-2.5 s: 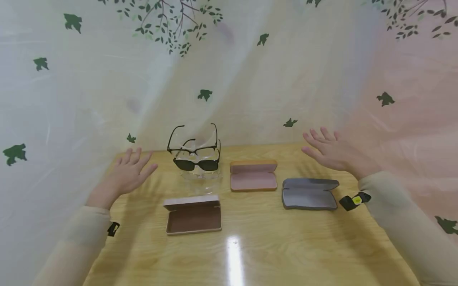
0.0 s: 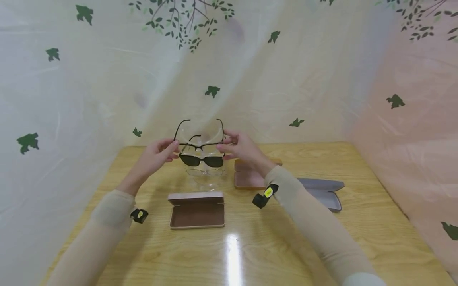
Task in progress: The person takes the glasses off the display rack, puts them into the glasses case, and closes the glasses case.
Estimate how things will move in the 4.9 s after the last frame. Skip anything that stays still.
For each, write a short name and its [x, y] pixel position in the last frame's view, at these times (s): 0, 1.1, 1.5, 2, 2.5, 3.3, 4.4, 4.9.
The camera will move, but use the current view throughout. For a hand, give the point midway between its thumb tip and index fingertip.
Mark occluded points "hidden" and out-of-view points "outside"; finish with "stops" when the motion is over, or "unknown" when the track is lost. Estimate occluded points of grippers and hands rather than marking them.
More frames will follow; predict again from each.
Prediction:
black-framed clear eyeglasses: [199, 147] [209, 155] [212, 159] [221, 170] [223, 173] [227, 168] stops
left hand: [179, 142] [187, 155] [189, 160] [198, 170] [199, 173] [198, 158] [210, 167] [209, 169]
right hand: [220, 138] [234, 141] [236, 146] [241, 163] [243, 170] [247, 163] [251, 158] [252, 163]

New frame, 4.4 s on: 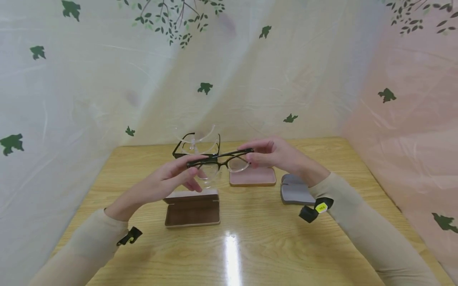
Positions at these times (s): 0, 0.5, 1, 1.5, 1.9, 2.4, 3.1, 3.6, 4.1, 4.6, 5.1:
black-framed clear eyeglasses: [222, 164] [221, 167] [215, 182] [211, 197] [204, 206] [195, 208] stops
left hand: [203, 164] [201, 166] [196, 181] [192, 202] [185, 210] [175, 207] [170, 209] [172, 211] [172, 209] [164, 198] [163, 190]
right hand: [244, 154] [244, 159] [241, 174] [234, 193] [228, 199] [223, 202] [221, 204] [221, 204] [224, 202] [226, 194] [224, 190]

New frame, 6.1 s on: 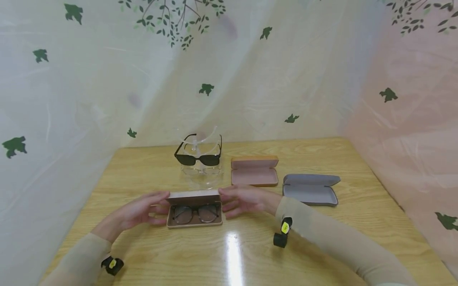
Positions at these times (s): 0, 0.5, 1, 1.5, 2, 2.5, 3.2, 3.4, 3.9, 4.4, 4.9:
left hand: [170, 195] [171, 193] [170, 194] [171, 197] [171, 200] [171, 202] [174, 205] [174, 205] [174, 205] [172, 189] [170, 157]
right hand: [221, 192] [220, 191] [218, 194] [219, 194] [219, 197] [219, 200] [220, 205] [220, 205] [220, 205] [223, 192] [231, 158]

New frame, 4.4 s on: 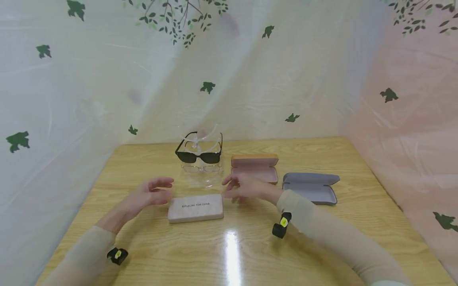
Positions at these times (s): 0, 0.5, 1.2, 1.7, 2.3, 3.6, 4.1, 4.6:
black sunglasses: [199, 157] [199, 157] [199, 157] [199, 157] [199, 158] [197, 157] [198, 161] [207, 177]
left hand: [173, 187] [171, 155] [177, 151] [175, 149] [176, 149] [175, 152] [175, 161] [183, 183]
right hand: [224, 190] [231, 156] [225, 152] [221, 151] [220, 150] [219, 147] [220, 149] [229, 160]

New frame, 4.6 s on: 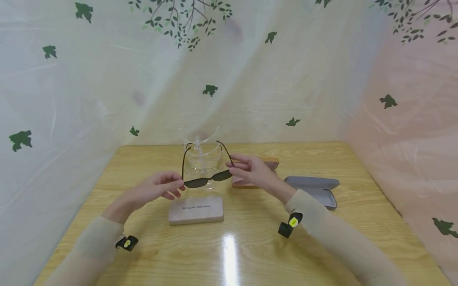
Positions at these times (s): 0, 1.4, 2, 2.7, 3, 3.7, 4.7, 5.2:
black sunglasses: [209, 179] [238, 185] [237, 181] [237, 182] stops
left hand: [184, 185] [215, 188] [214, 166] stops
right hand: [231, 162] [264, 171] [262, 168] [261, 170] [261, 171] [259, 172] [260, 173] [257, 184]

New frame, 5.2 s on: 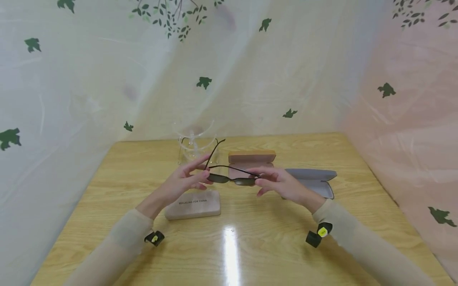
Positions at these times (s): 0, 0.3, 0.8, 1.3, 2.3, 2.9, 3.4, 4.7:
black sunglasses: [232, 180] [232, 181] [232, 180] [233, 180] [238, 177] [243, 167] [246, 167] [251, 168]
left hand: [210, 164] [210, 165] [210, 164] [214, 170] [220, 173] [224, 163] [227, 163] [232, 166]
right hand: [253, 178] [252, 178] [253, 177] [254, 174] [257, 171] [262, 159] [268, 162] [268, 159]

